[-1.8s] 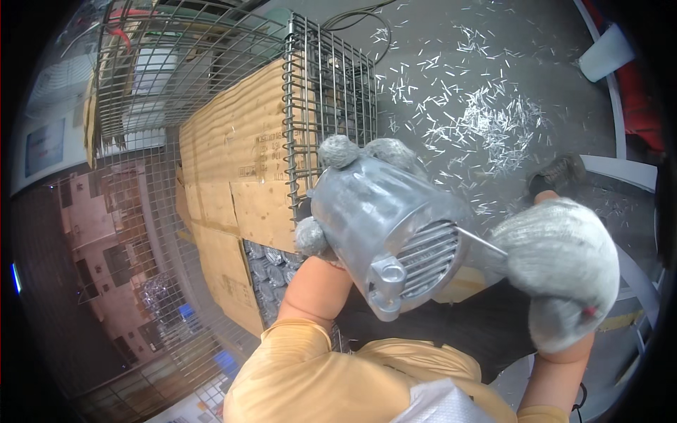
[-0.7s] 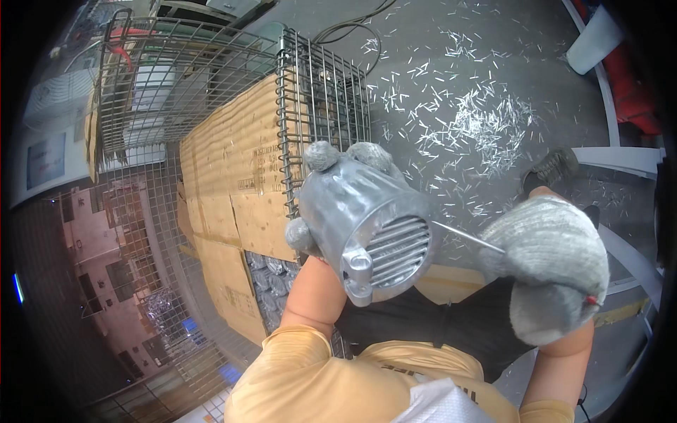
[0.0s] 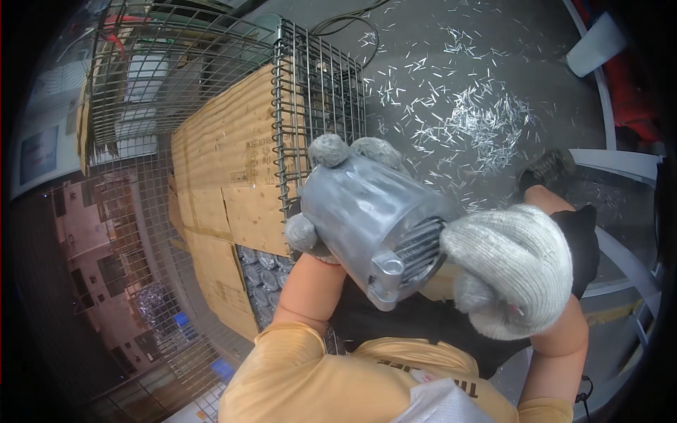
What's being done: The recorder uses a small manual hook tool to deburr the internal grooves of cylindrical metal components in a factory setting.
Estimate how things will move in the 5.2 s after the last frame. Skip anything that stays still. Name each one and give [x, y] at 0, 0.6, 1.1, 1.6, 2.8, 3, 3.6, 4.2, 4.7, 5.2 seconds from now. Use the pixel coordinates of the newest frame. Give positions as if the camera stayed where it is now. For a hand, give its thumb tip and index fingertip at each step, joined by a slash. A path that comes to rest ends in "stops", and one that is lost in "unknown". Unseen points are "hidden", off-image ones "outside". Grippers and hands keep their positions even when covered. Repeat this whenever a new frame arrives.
slotted cylindrical metal housing: [376, 227] [380, 233] [387, 233] [370, 219] [373, 223] [378, 219] [376, 210] [365, 231] [374, 217] [364, 158]
thin red-handled deburring hook tool: [476, 270] [488, 272] [492, 282] [526, 259] [527, 246] [500, 242] [480, 262] [497, 275] [483, 230] [507, 190]
left hand: [313, 236]/[335, 145] [314, 233]/[345, 145] [307, 231]/[365, 147] [295, 239]/[322, 145] [288, 259]/[320, 153] [293, 197]/[335, 138] [281, 229]/[329, 132] [298, 238]/[322, 148] [299, 233]/[328, 142] [357, 134]/[358, 89]
right hand: [488, 312]/[441, 248] [485, 305]/[457, 265] [514, 281]/[489, 241] [521, 225]/[526, 197] [562, 232]/[547, 189] [496, 272]/[482, 231] [476, 269]/[455, 268] [487, 293]/[476, 280] [476, 234]/[453, 217] unknown

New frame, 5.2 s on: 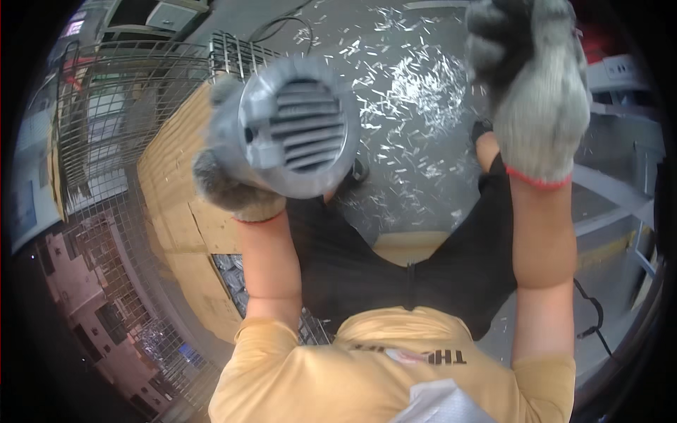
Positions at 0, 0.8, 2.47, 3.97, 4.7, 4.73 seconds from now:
slotted cylindrical metal housing: [284, 129] [332, 107] hidden hidden hidden hidden
slotted cylindrical metal housing: hidden hidden [295, 235] [293, 240] [279, 242] [278, 241]
thin red-handled deburring hook tool: [411, 112] [434, 60] hidden [481, 87] [466, 113] [468, 115]
brown cardboard sheet: [214, 185] [214, 185] [233, 154] [167, 180] stops
left hand: [267, 106]/[271, 71] [249, 116]/[315, 74] [264, 221]/[278, 220] [292, 257]/[282, 231] [295, 248]/[282, 233] [293, 248]/[279, 232]

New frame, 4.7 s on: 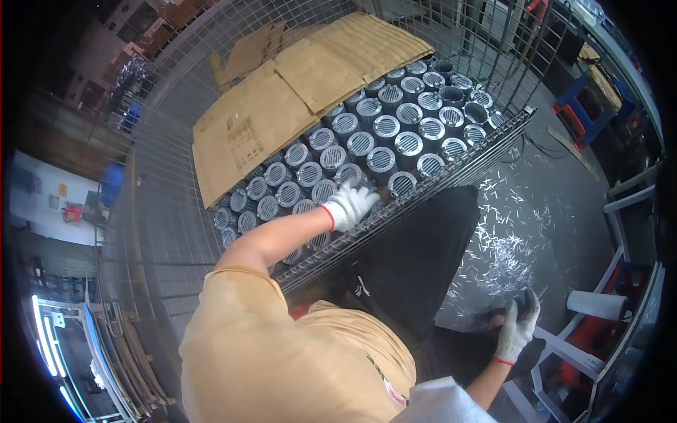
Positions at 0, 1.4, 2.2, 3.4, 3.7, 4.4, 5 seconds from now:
slotted cylindrical metal housing: [360, 192] [561, 266] [526, 251] [518, 236] [519, 237] [519, 221] [527, 222]
thin red-handled deburring hook tool: [534, 301] hidden [577, 292] [574, 280] [571, 282] [562, 277] [565, 280]
left hand: [366, 212]/[376, 194] [575, 194]/[568, 206] [543, 208]/[547, 211] [532, 186]/[541, 216] [538, 193]/[541, 204] [530, 188]/[536, 187] [529, 184]/[543, 184]
right hand: [515, 303]/[530, 290] [545, 288]/[568, 247] [576, 300]/[571, 291] [595, 295]/[578, 283] [596, 295]/[578, 281] [557, 271]/[552, 261] [561, 270]/[562, 256]

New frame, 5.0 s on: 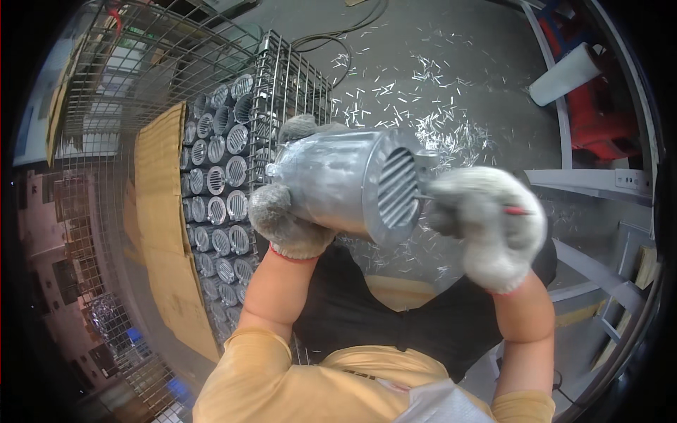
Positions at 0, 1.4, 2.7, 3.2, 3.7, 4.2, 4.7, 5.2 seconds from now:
slotted cylindrical metal housing: [347, 184] [397, 143] [378, 197] [369, 202] [373, 194] [369, 195] [362, 194] [362, 190]
thin red-handled deburring hook tool: [473, 204] [474, 188] [484, 170] [512, 199] [506, 188] [504, 203] [509, 197] [506, 187]
left hand: [250, 206]/[311, 121] [334, 153]/[396, 124] [294, 194]/[370, 134] [275, 182]/[356, 137] [285, 180]/[355, 128] [279, 178]/[355, 130] [264, 179]/[348, 128] [253, 173]/[356, 129]
right hand: [451, 198]/[432, 175] [487, 209]/[486, 115] [431, 249]/[471, 111] [568, 211]/[509, 168] [512, 181]/[488, 172] [515, 216]/[482, 187] [548, 183]/[505, 182] [574, 165]/[522, 169]

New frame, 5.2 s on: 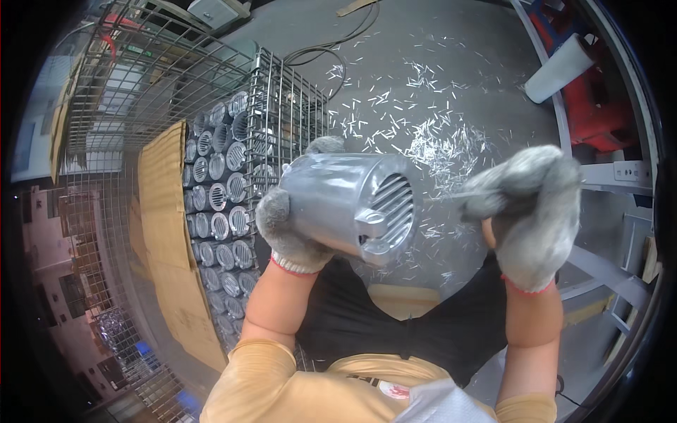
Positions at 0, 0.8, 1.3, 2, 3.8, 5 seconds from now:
slotted cylindrical metal housing: [350, 204] [359, 201] [339, 168] [355, 200] [387, 170] [361, 210]
thin red-handled deburring hook tool: [492, 192] [442, 236] [504, 195] [472, 214] hidden [498, 224]
left hand: [244, 194]/[343, 144] [268, 193]/[342, 139] [251, 190]/[317, 126] [264, 204]/[340, 136] [386, 207]/[366, 142] [273, 195]/[333, 139]
right hand: [563, 163]/[508, 173] [443, 265]/[430, 228] [535, 154]/[479, 161] [471, 201]/[446, 205] [434, 181]/[447, 127] [516, 236]/[471, 209]

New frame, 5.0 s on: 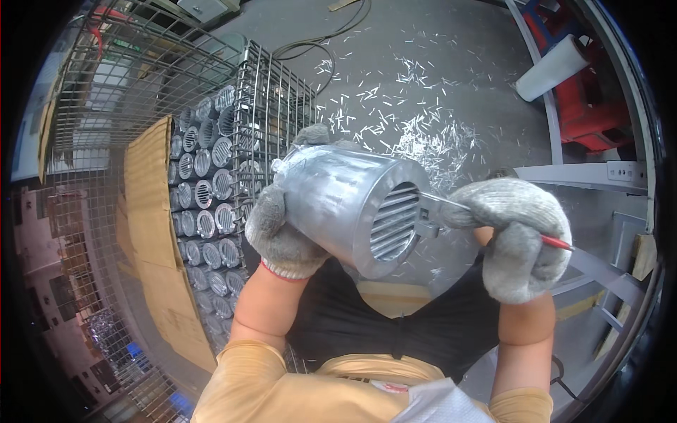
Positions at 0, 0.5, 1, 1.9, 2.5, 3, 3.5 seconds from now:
slotted cylindrical metal housing: [352, 207] [346, 201] [337, 199] [409, 179] hidden hidden hidden
slotted cylindrical metal housing: hidden hidden hidden hidden hidden [263, 349] [275, 334]
thin red-handled deburring hook tool: [497, 222] [506, 223] [471, 198] [452, 146] hidden hidden hidden
left hand: [259, 192]/[322, 133] [247, 198]/[310, 123] [242, 217]/[304, 132] [357, 150]/[410, 132] [275, 135]/[292, 152] [209, 308]/[205, 304] [288, 337]/[278, 312]
right hand: [517, 235]/[468, 206] [577, 202]/[523, 209] [463, 179]/[432, 196] [411, 229]/[446, 118] unknown

